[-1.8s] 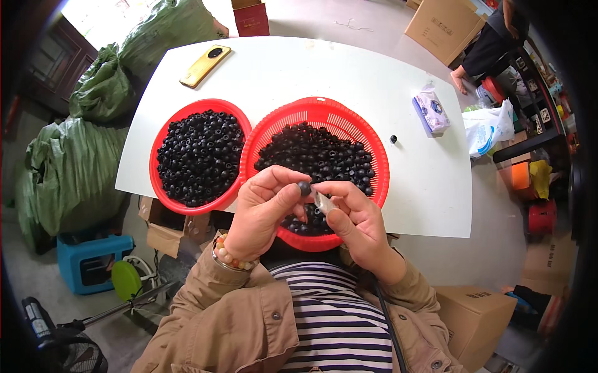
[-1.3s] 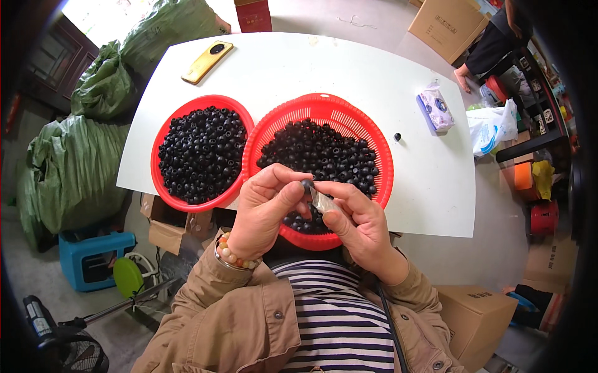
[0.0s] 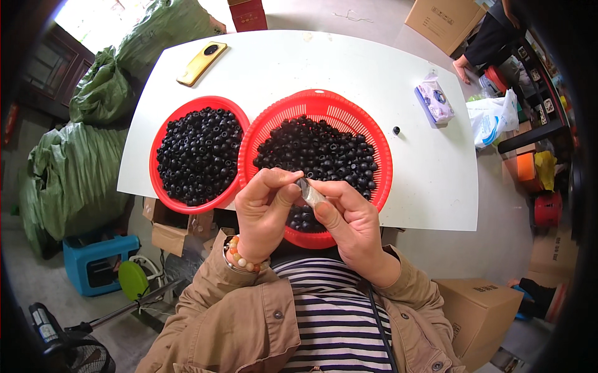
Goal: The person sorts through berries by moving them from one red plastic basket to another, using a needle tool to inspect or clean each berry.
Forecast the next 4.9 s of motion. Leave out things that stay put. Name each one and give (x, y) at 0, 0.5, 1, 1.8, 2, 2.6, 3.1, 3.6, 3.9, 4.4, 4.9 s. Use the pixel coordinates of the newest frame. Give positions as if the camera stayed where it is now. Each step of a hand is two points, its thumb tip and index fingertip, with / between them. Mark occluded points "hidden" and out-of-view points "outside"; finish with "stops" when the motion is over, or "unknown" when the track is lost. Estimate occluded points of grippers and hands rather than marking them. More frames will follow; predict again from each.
small tape-wrapped blade tool: (311, 195) (314, 192) (333, 175) (315, 194) (315, 195) (312, 194) (332, 178) (331, 173) (345, 164) (351, 177) (355, 178)
round black berry: (301, 184) (302, 184) (304, 186) (299, 183) (300, 183) (300, 182) (302, 187) (310, 199) (294, 188) hidden hidden
left hand: (296, 186)/(299, 176) (299, 187)/(301, 177) (291, 178)/(304, 180) (287, 178)/(301, 175) (288, 178)/(300, 173) (291, 181)/(301, 175) (289, 177)/(305, 182) (300, 183)/(314, 197) (278, 173)/(298, 187) (172, 154)/(174, 154) (177, 155)/(176, 157)
right hand: (320, 208)/(308, 186) (321, 203)/(310, 187) (347, 176)/(322, 174) (325, 206)/(314, 186) (322, 206)/(314, 188) (320, 206)/(311, 188) (338, 190)/(329, 181) (318, 185)/(318, 175) (329, 174)/(331, 166) (336, 185)/(340, 177) (337, 183)/(342, 175)

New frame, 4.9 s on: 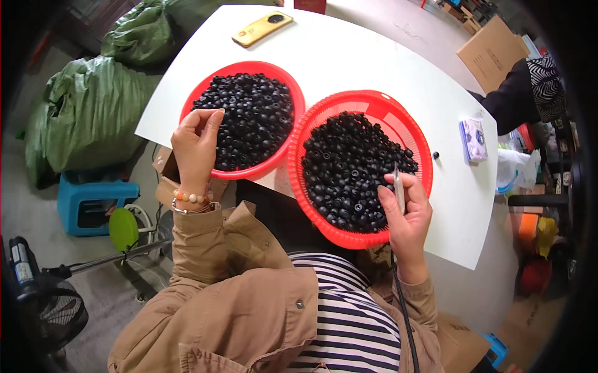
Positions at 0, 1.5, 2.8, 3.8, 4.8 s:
small tape-wrapped blade tool: (399, 189) (393, 181) (383, 205) (368, 206) (366, 202)
round black berry: hidden hidden (359, 200) (351, 183) (355, 186)
left hand: (220, 112)/(218, 114) (324, 200)/(325, 189) (358, 200)/(350, 193) (348, 184)/(353, 172) (350, 188)/(360, 175)
right hand: (381, 189)/(387, 183) (381, 184)/(381, 176) (367, 208)/(368, 203) (375, 215)/(366, 188) (372, 216)/(365, 187)

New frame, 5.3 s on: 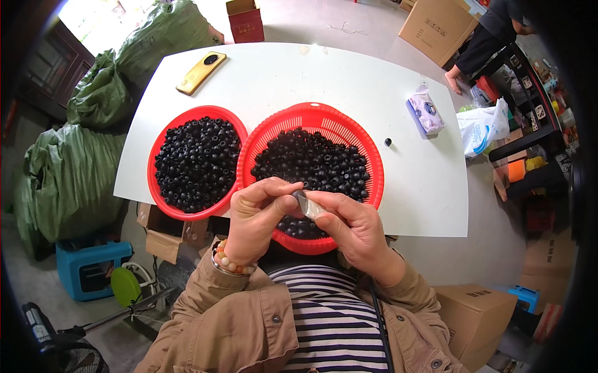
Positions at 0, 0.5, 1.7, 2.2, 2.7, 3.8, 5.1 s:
small tape-wrapped blade tool: (311, 208) (318, 203) (314, 210) (314, 210) (314, 211) (330, 187) (337, 187)
left hand: (296, 198)/(301, 186) (288, 190)/(302, 181) (280, 180)/(300, 195) (282, 180)/(301, 197) (279, 178)/(299, 197) (185, 150)/(191, 153) (300, 192)/(302, 182)
right hand: (319, 217)/(308, 196) (329, 209)/(309, 196) (315, 223)/(308, 192) (317, 222)/(306, 194) (316, 221)/(305, 193) (329, 196)/(329, 177) (338, 199)/(332, 177)

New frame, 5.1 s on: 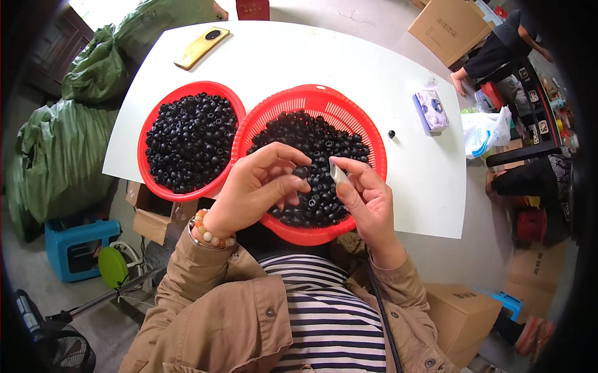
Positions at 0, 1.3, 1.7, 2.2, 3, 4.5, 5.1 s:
small tape-wrapped blade tool: (338, 175) (317, 186) (336, 178) (330, 176) (358, 176) (347, 194) (338, 185)
round black berry: (301, 173) (299, 178) (305, 186) hidden hidden hidden hidden
round black berry: hidden hidden hidden hidden hidden (324, 198) (306, 182)
left hand: (299, 178)/(302, 168) (295, 180)/(298, 173) (297, 183)/(304, 183) (302, 188)/(309, 194) (176, 118)/(172, 117) (311, 198)/(315, 192) (298, 182)/(301, 177)
right hand: (339, 188)/(334, 165) (325, 198)/(308, 179) (326, 191)/(322, 162) (316, 187)/(310, 172) (339, 181)/(341, 167) (324, 206)/(325, 188) (332, 196)/(322, 185)

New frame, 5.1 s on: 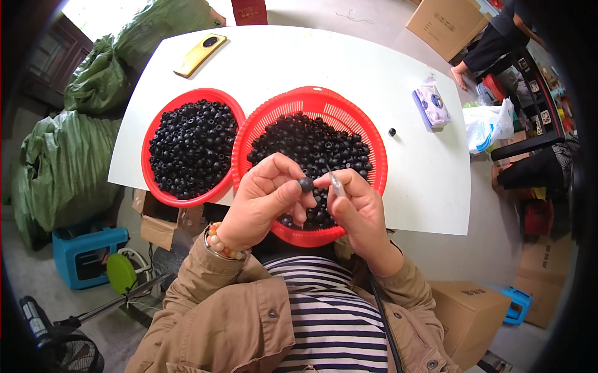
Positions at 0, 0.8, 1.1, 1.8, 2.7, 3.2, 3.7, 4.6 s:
small tape-wrapped blade tool: (337, 186) (317, 198) (314, 195) (332, 179) (320, 199) (318, 189) (343, 173) (346, 167)
left hand: (297, 184)/(301, 180) (291, 180)/(299, 170) (295, 182)/(299, 172) (299, 182)/(310, 191) (283, 170)/(298, 183) (284, 170)/(297, 183) (162, 150)/(165, 152) (299, 208)/(302, 196)
right hand: (332, 198)/(322, 187) (321, 212)/(309, 180) (321, 208)/(310, 178) (320, 189)/(315, 167) (324, 211)/(311, 182) (324, 201)/(312, 176) (342, 182)/(340, 161) (350, 179)/(342, 161)

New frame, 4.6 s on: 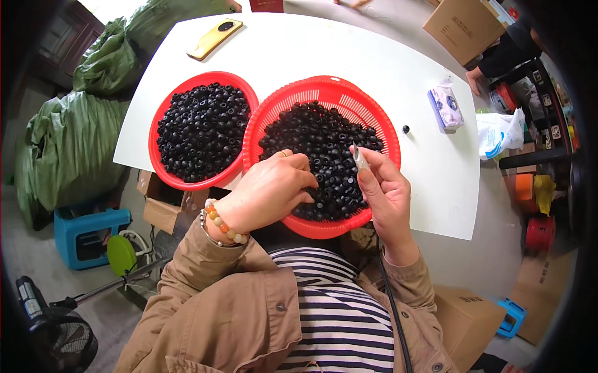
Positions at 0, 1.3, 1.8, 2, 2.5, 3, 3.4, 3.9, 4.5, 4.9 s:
small tape-wrapped blade tool: (360, 159) (329, 203) (327, 203) (326, 201) (326, 199) (325, 193) (327, 191) (324, 188) (334, 184) (337, 169)
round black berry: hidden (306, 184) (304, 185) (304, 182) (306, 179) (309, 177) (312, 176) (311, 173) (309, 171) hidden
left hand: (307, 198)/(311, 186) (303, 192)/(310, 175) (303, 194)/(310, 177) (300, 188)/(310, 174) (300, 182)/(310, 172) (300, 180)/(311, 167) (305, 181)/(314, 169) (306, 179)/(315, 165) (305, 174)/(313, 164) (312, 192)/(320, 183)
right hand: (363, 171)/(355, 154) (328, 216)/(319, 184) (326, 215)/(318, 186) (325, 213)/(317, 182) (324, 211)/(317, 179) (327, 207)/(318, 177) (330, 204)/(323, 177) (329, 201)/(321, 175) (342, 195)/(327, 171) (326, 179)/(323, 157)

